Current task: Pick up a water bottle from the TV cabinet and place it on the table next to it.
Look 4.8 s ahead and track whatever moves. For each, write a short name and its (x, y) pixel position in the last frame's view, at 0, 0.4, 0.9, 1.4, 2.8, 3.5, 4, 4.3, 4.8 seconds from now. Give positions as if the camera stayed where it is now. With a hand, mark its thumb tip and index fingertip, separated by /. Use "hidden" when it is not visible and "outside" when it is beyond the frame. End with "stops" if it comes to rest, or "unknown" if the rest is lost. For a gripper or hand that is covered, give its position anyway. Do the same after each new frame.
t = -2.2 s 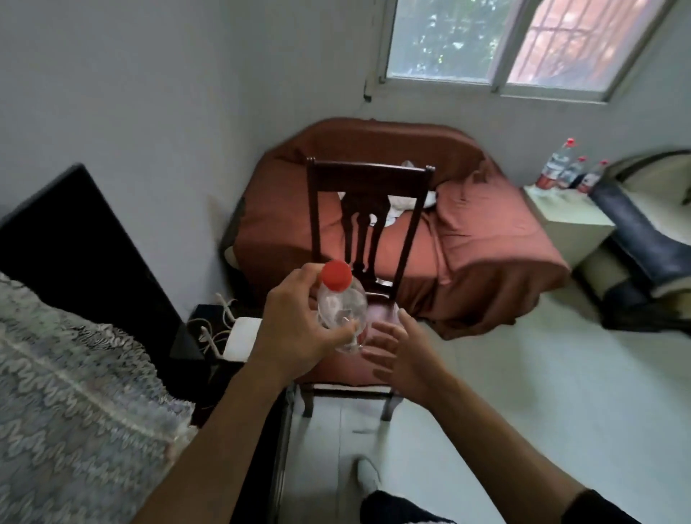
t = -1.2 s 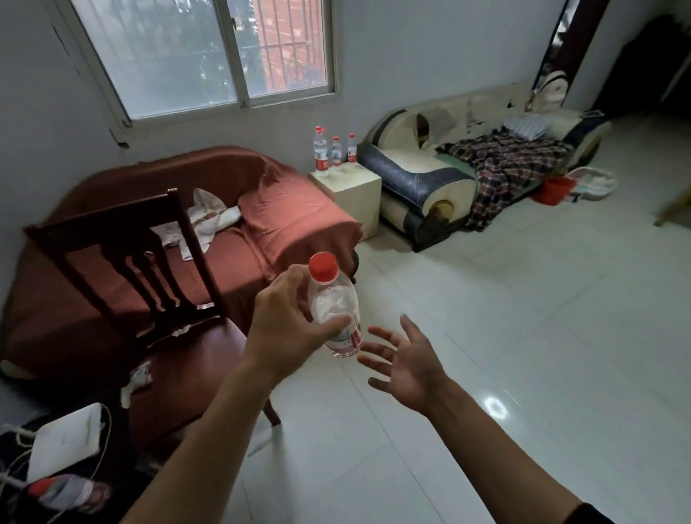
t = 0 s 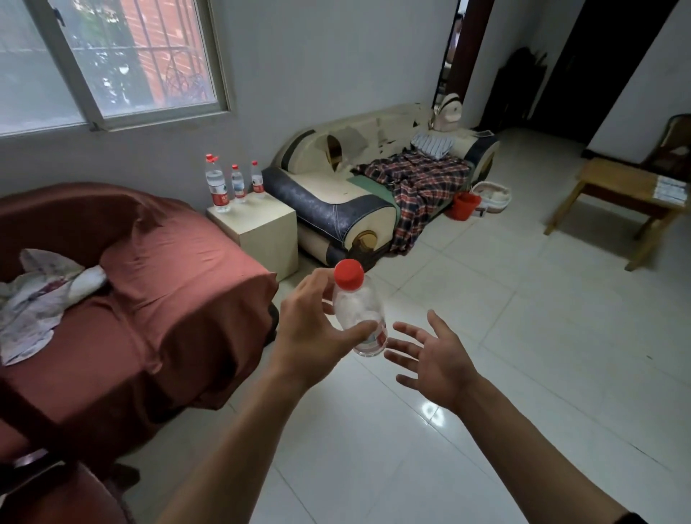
small clear water bottle with red cap: (360, 308) (362, 259) (373, 195) (355, 164) (310, 121) (262, 127) (249, 136) (244, 149) (239, 179)
left hand: (376, 321)/(350, 279) (377, 262)/(359, 231) (388, 191)/(371, 169) (367, 162)/(353, 140) (321, 109)/(308, 104) (267, 115)/(257, 110) (255, 124)/(246, 118) (250, 137)/(241, 133) (242, 167)/(234, 165)
right hand: (425, 313)/(390, 327) (411, 268)/(383, 281) (410, 206)/(388, 217) (388, 171)/(370, 183) (326, 128)/(317, 141) (277, 134)/(272, 147) (264, 140)/(260, 150) (254, 136)/(253, 145) (254, 157)/(252, 162)

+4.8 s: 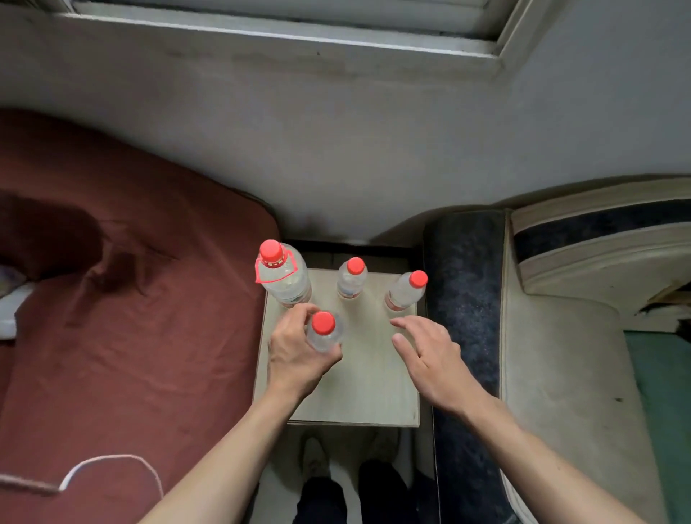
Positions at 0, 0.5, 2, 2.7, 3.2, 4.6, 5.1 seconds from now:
left hand: (336, 340)/(322, 316) (338, 337)/(324, 313) (343, 419)/(322, 311) outside/(257, 384) outside unknown
right hand: (397, 333)/(391, 319) (385, 341)/(384, 325) (416, 351)/(428, 297) (403, 420)/(407, 325) outside/(212, 487) unknown

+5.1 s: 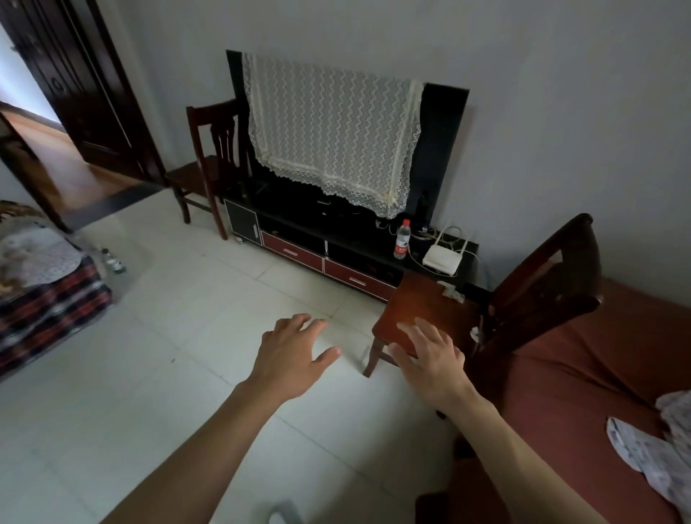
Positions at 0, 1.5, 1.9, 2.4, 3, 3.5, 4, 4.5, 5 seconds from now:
small clear water bottle with red cap: (403, 240) (403, 240) (403, 240) (403, 240) (403, 240) (403, 240) (403, 240) (404, 240) (414, 222)
left hand: (337, 345)/(326, 319) (354, 197)/(351, 192) (369, 181)/(369, 178) (387, 183)/(388, 182) (401, 192)/(402, 193) (397, 209)/(401, 209) (397, 230)/(405, 225) (401, 236)/(408, 229) (412, 215)/(419, 209)
right hand: (393, 341)/(400, 322) (384, 201)/(393, 201) (391, 187)/(404, 187) (404, 185)/(417, 188) (416, 193)/(428, 198) (410, 203)/(418, 215) (406, 226)/(414, 234) (406, 230)/(414, 237) (420, 220)/(424, 228)

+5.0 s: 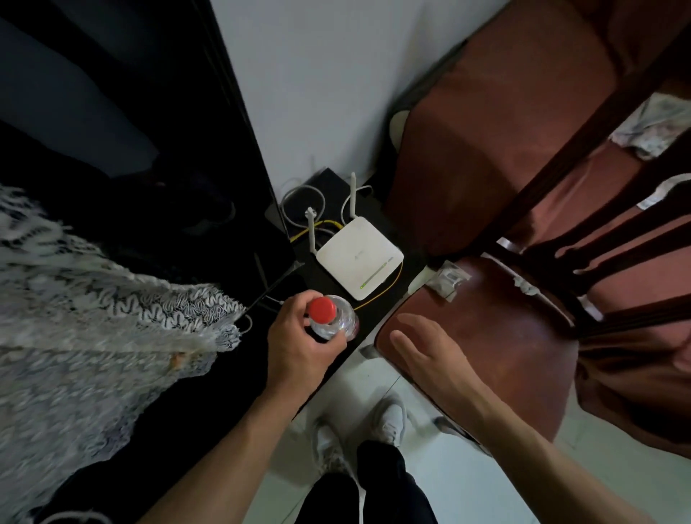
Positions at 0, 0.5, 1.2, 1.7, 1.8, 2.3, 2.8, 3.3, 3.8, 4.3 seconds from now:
small clear water bottle with red cap: (334, 319) (409, 264) outside hidden hidden hidden hidden hidden hidden hidden
left hand: (344, 335)/(324, 300) (454, 283)/(403, 221) outside unknown
right hand: (394, 330)/(396, 315) (516, 239)/(470, 263) outside/(657, 239) outside unknown

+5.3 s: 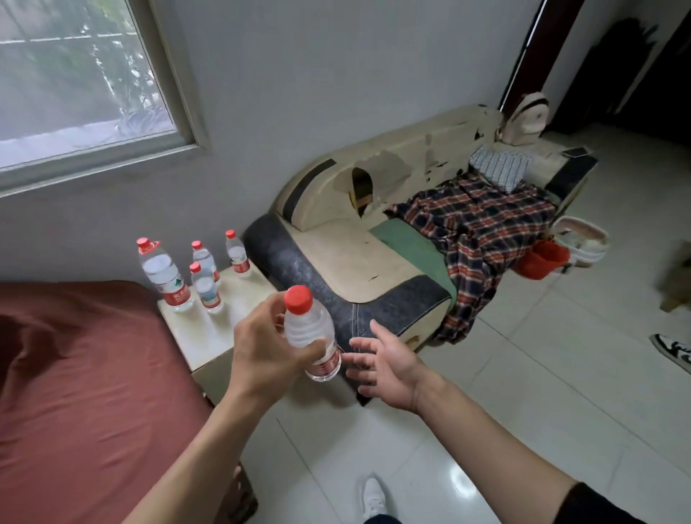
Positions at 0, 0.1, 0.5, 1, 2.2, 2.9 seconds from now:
small clear water bottle with red cap: (312, 334) (319, 310) (303, 253) (239, 214) (232, 238) (235, 266)
left hand: (322, 340)/(304, 302) (329, 316)/(314, 281) (314, 257)/(296, 232) (249, 216)/(234, 201) (240, 240)/(227, 234) (243, 269)/(227, 262)
right hand: (369, 324)/(346, 346) (366, 304)/(347, 325) (334, 256)/(319, 277) (272, 220)/(267, 240) (249, 225)/(248, 233) (257, 240)/(255, 243)

